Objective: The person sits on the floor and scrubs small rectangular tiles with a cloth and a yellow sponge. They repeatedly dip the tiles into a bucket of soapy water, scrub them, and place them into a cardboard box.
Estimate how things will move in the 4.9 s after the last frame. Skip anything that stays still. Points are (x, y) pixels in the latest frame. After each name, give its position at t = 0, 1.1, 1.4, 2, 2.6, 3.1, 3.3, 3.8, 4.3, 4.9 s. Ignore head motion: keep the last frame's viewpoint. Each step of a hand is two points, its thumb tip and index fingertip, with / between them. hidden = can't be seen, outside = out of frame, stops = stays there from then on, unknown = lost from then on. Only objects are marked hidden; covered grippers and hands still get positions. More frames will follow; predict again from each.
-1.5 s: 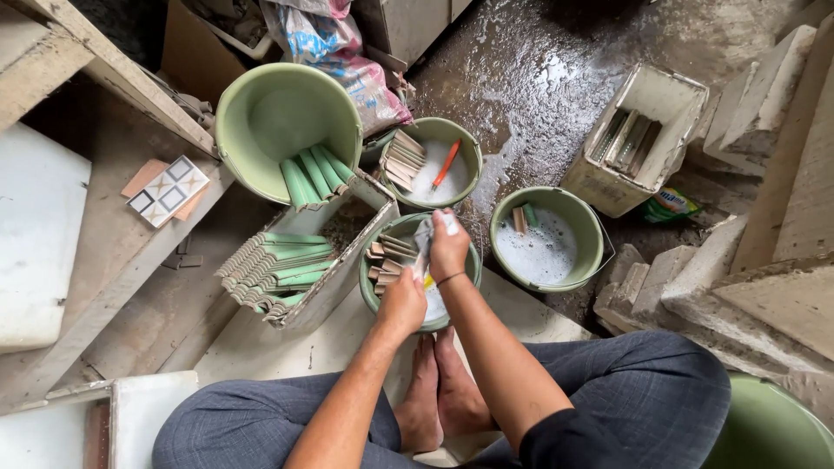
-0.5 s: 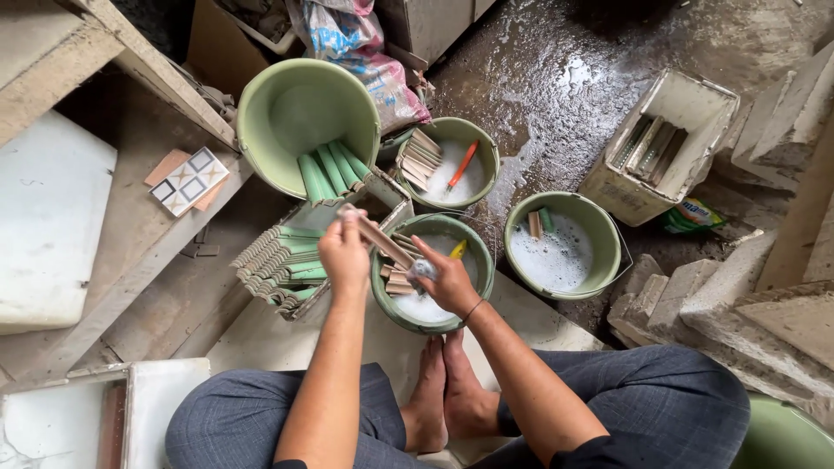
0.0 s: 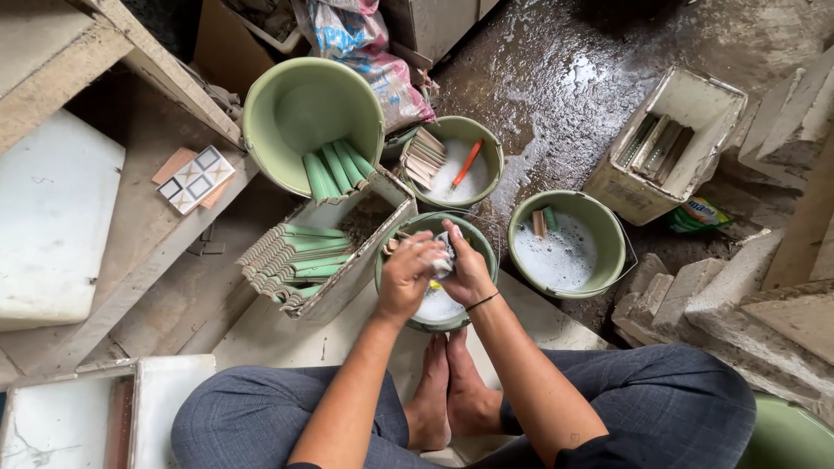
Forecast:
narrow beige and green tile: (427, 248) (426, 240) (433, 238) (387, 236) (409, 245) (429, 240) (433, 236) (429, 239) stops
grey soapy scrubbing cloth: (444, 253) (446, 244) (458, 240) (463, 237) (460, 249) (472, 233) (452, 238) (451, 240) (447, 242) (454, 248)
left hand: (442, 263)/(448, 257) (430, 239)/(434, 237) (430, 237)/(434, 233) (381, 223)/(390, 217) (382, 232)/(344, 210) (422, 248)/(427, 237) (432, 246)/(428, 233) (429, 245)/(422, 240) (430, 247)/(422, 241) (427, 240)/(424, 235)
right hand: (451, 230)/(443, 222) (443, 244)/(440, 235) (452, 243)/(445, 233) (459, 250)/(452, 230) (455, 251)/(449, 241) (458, 240)/(466, 211) (451, 240)/(444, 223) (455, 242)/(444, 233) (454, 239)/(438, 232) (457, 250)/(444, 240)

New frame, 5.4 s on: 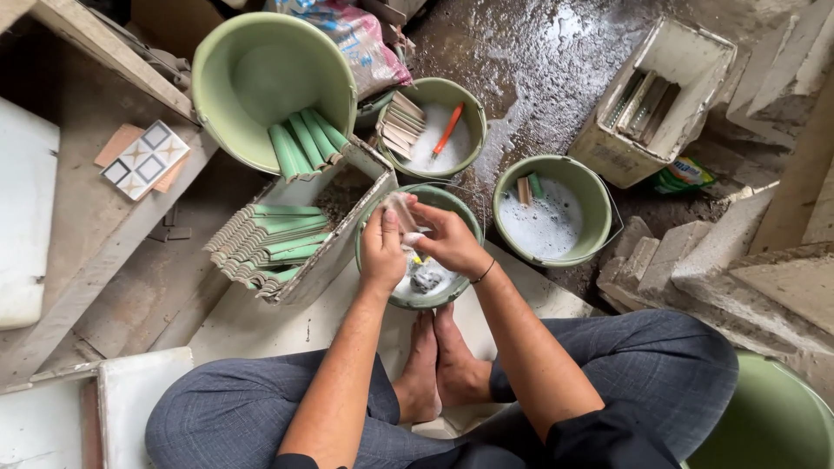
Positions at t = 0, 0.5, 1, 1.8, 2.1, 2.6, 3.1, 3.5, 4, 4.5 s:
narrow beige and green tile: (403, 215) (538, 182) hidden hidden (535, 198) (532, 199) hidden hidden hidden hidden
left hand: (388, 208)/(406, 197) (423, 227)/(425, 213) (431, 228)/(434, 214) (435, 233)/(438, 221) stops
right hand: (406, 244)/(403, 202) (535, 183)/(531, 178) (542, 212)/(540, 206) (553, 211)/(550, 210) (548, 184)/(546, 188) (547, 184)/(540, 187) (545, 182)/(534, 186) (561, 160)/(558, 160) (454, 223)/(444, 218) (428, 264)/(429, 251)

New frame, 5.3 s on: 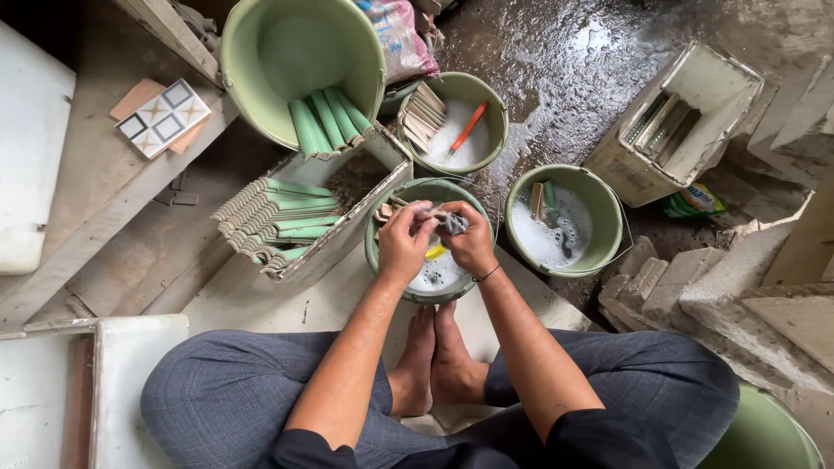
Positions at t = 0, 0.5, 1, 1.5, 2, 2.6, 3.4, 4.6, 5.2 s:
grey soapy scrubbing cloth: (452, 223) (462, 211) (464, 213) (447, 231) (463, 215) (451, 224) (449, 211) (472, 204) (448, 220)
narrow beige tile: (427, 218) (446, 205) (442, 218) (440, 222) (438, 229) (439, 224) (437, 223) (444, 223) (441, 200)
left hand: (436, 219)/(430, 208) (431, 237)/(433, 217) (429, 251)/(430, 229) (420, 251)/(423, 231) (424, 254)/(424, 235) (423, 254)/(425, 231) (418, 251)/(422, 227) (431, 253)/(432, 230) (430, 236)/(420, 192)
right hand: (430, 230)/(435, 211) (460, 196)/(458, 189) (446, 203)/(462, 202) (432, 219)/(445, 224) (447, 206)/(456, 213) (430, 218)/(441, 223) (435, 204)/(443, 204) (453, 196)/(464, 199) (429, 210)/(444, 207)

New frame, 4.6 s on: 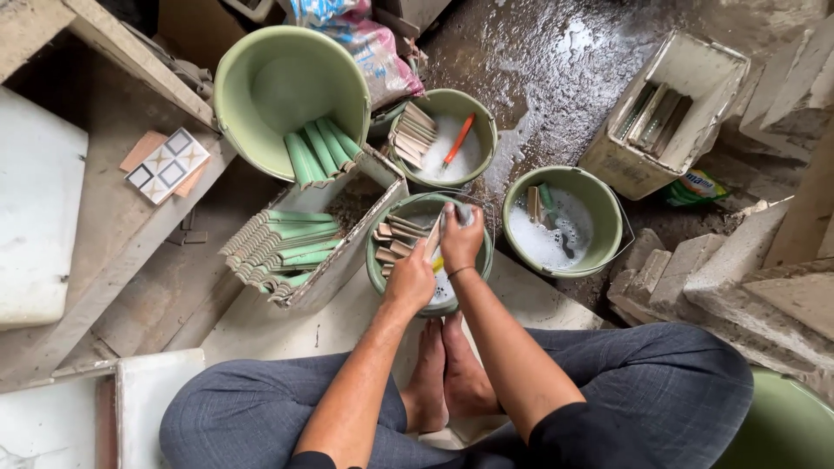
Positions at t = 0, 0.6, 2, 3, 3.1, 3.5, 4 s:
grey soapy scrubbing cloth: (463, 214) (439, 231) (465, 221) (441, 224) (463, 202) (462, 201) (456, 205)
narrow beige tile: (435, 234) (427, 212) (406, 212) (436, 211) (435, 225) (433, 227) (434, 217)
left hand: (425, 265)/(425, 242) (420, 249)/(407, 207) (366, 193)/(367, 188) (415, 251)/(414, 253) (422, 255)/(419, 260) (423, 255)/(423, 260) (419, 251)/(417, 253)
right hand: (444, 207)/(455, 209) (420, 224)/(435, 219) (434, 220)/(452, 210) (427, 218)/(445, 206) (443, 195)/(456, 187) (442, 193)/(455, 188) (438, 198)/(446, 197)

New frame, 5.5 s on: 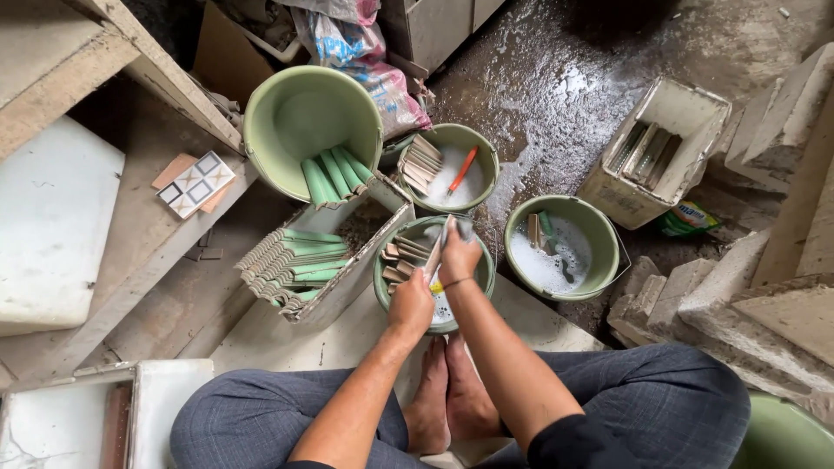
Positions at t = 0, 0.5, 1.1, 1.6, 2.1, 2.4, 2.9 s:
grey soapy scrubbing cloth: (463, 229) (473, 221) (472, 214) (457, 234) (437, 249) (472, 209) (471, 226)
narrow beige tile: (438, 250) (442, 249) (441, 245) (442, 239) (435, 229) (439, 240) (435, 232)
left hand: (424, 281)/(423, 275) (430, 281)/(429, 277) (427, 280)/(428, 274) (425, 277)/(424, 270) (416, 266)/(415, 269) (422, 270)/(423, 274) (419, 250)/(415, 269)
right hand: (437, 220)/(444, 224) (447, 208)/(453, 214) (442, 202)/(450, 210) (443, 227)/(449, 228) (420, 244)/(435, 235) (453, 195)/(457, 196) (469, 214)/(472, 197)

